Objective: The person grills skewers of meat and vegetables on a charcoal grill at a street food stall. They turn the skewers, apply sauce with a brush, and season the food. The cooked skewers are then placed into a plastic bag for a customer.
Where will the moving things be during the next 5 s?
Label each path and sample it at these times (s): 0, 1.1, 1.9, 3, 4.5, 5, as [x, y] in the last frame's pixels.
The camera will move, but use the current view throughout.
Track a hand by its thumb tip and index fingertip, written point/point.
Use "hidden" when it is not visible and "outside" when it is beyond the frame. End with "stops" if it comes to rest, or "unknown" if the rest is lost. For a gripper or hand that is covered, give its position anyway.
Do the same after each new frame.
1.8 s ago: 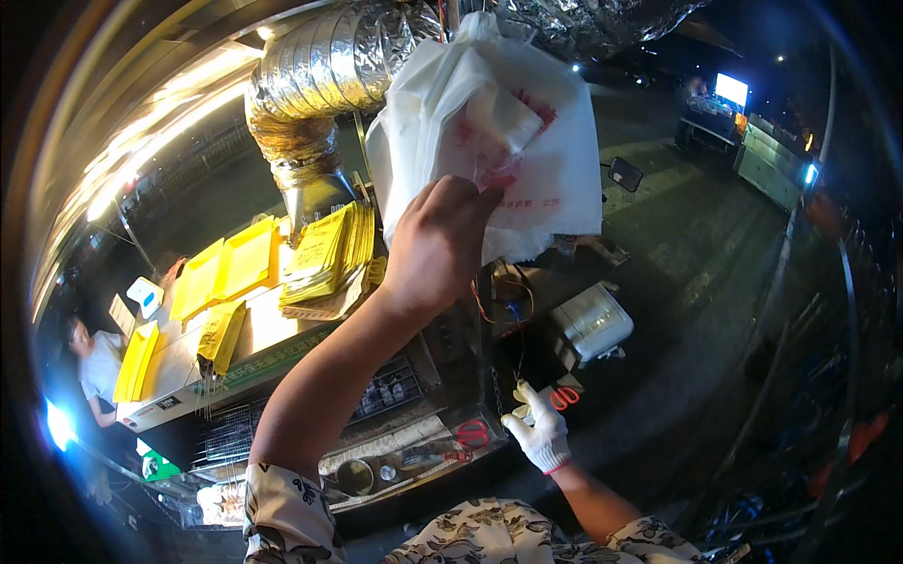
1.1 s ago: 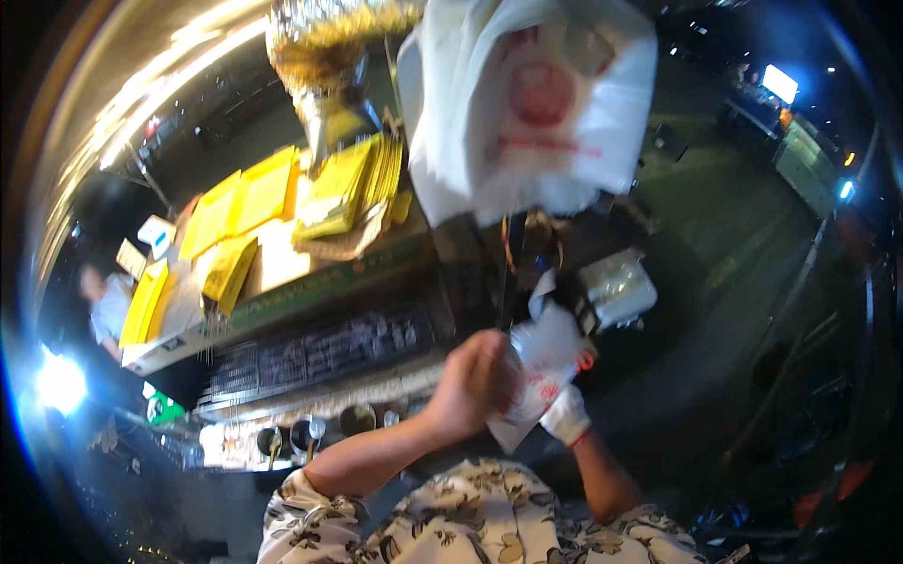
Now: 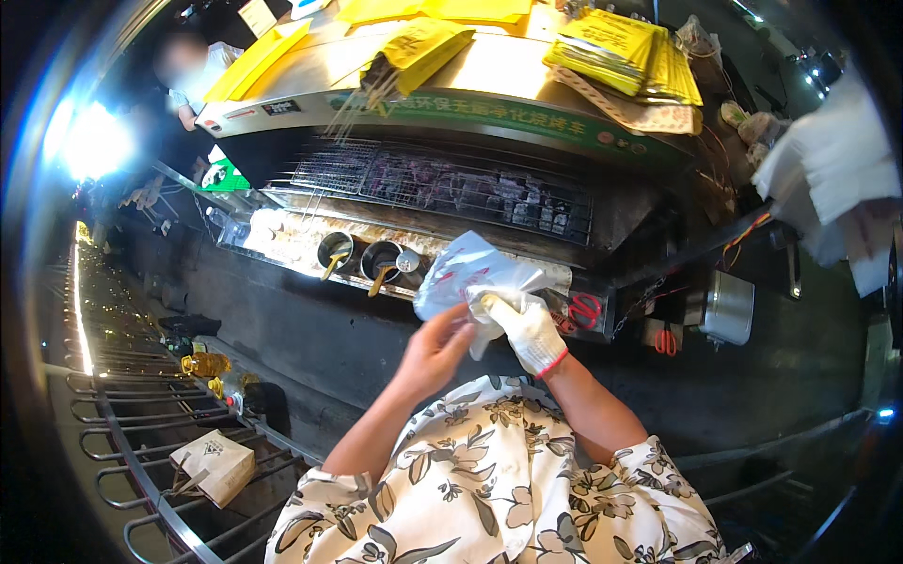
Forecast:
translucent plastic bag with red print: [473, 279] [362, 263] [341, 264] [337, 261] [258, 69] [240, 96]
yellow paper pouch of skewers: [415, 56] [415, 56] [415, 56] [427, 63] outside outside
left hand: [466, 330]/[455, 302] [374, 294]/[361, 291] [324, 229]/[315, 232] [292, 264]/[299, 257] outside [263, 36]/[267, 22]
right hand: [495, 300]/[482, 292] [359, 277]/[388, 239] [364, 253]/[375, 205] [387, 71]/[382, 79] outside outside

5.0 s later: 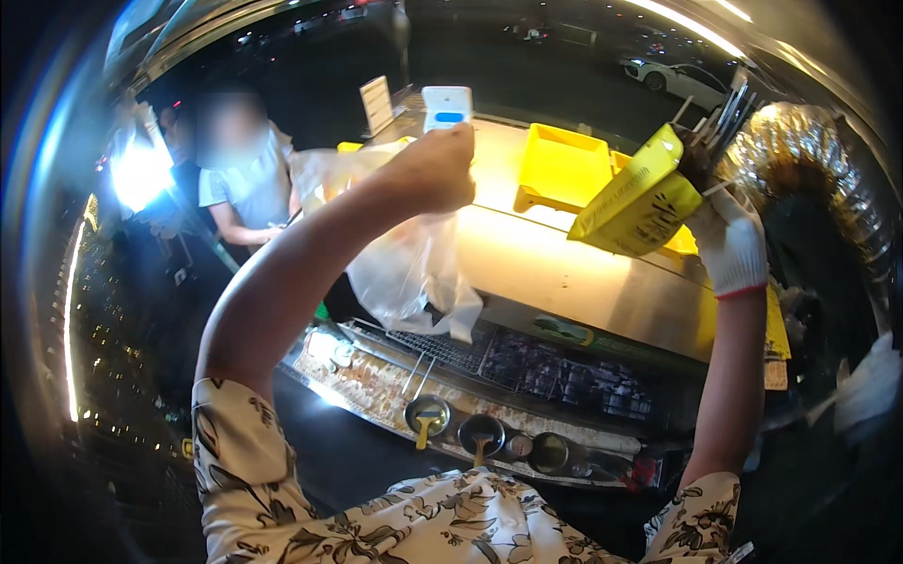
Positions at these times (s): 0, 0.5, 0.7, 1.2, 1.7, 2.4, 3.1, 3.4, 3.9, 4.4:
translucent plastic bag with red print: [402, 261] [256, 447] [284, 525] [286, 538] [273, 535] [256, 541] [266, 519] [294, 501] [306, 486] [311, 490]
yellow paper pouch of skewers: [646, 197] [338, 354] [291, 464] [289, 532] [267, 533] [258, 532] [252, 531] [280, 503] [304, 484] [306, 488]
left hand: [458, 189]/[455, 160] [243, 470]/[235, 476] [271, 528]/[277, 533] [280, 563]/[290, 555] [280, 558]/[237, 532] [244, 549]/[243, 545] [239, 544]/[236, 538] [269, 512]/[267, 508] [277, 512]/[276, 512] [286, 519]/[288, 518]
right hand: [716, 180]/[697, 163] [373, 296]/[359, 296] [295, 398]/[290, 399] [271, 484]/[271, 483] [261, 498]/[259, 495] [242, 502]/[242, 497] [246, 482]/[247, 478] [272, 474]/[276, 482] [296, 441]/[294, 452] [322, 442]/[327, 448]

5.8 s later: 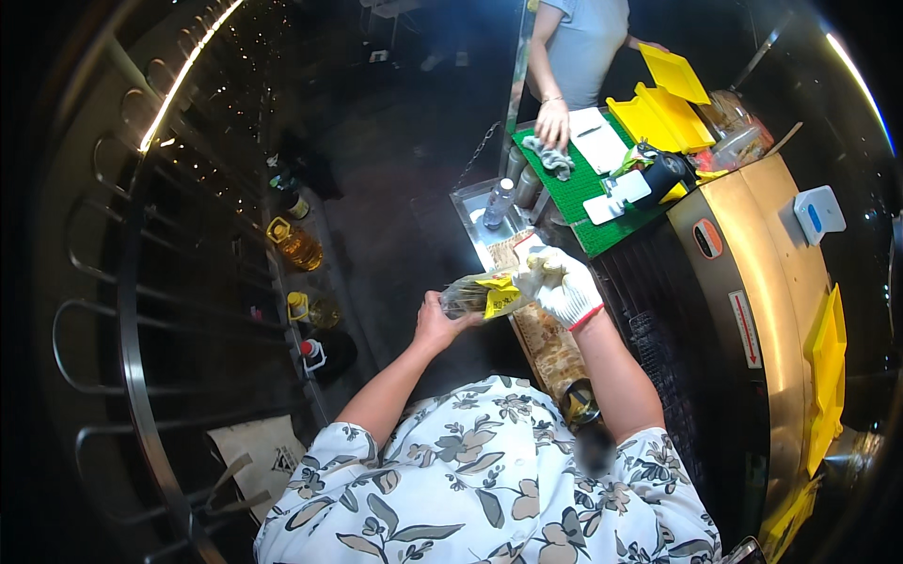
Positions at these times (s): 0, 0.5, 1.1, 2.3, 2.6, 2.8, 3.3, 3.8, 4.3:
translucent plastic bag with red print: [487, 293] [498, 238] [450, 202] [395, 51] [423, 25] [423, 25] hidden hidden hidden
yellow paper pouch of skewers: [490, 295] [499, 231] [445, 209] [390, 58] [425, 30] [425, 30] hidden hidden hidden
left hand: [474, 315]/[440, 298] [490, 253]/[502, 224] [437, 168]/[438, 164] [385, 14]/[384, 6] [351, 51]/[342, 44] [444, 166]/[434, 150] [605, 439]/[615, 407] [577, 525]/[603, 491] [590, 536]/[625, 515]
right hand: [546, 257]/[540, 251] [512, 231]/[503, 219] [512, 244]/[512, 230] [550, 356]/[547, 347] [542, 377]/[543, 368] [560, 403]/[572, 398] [646, 464]/[685, 483] [624, 520]/[656, 528] outside

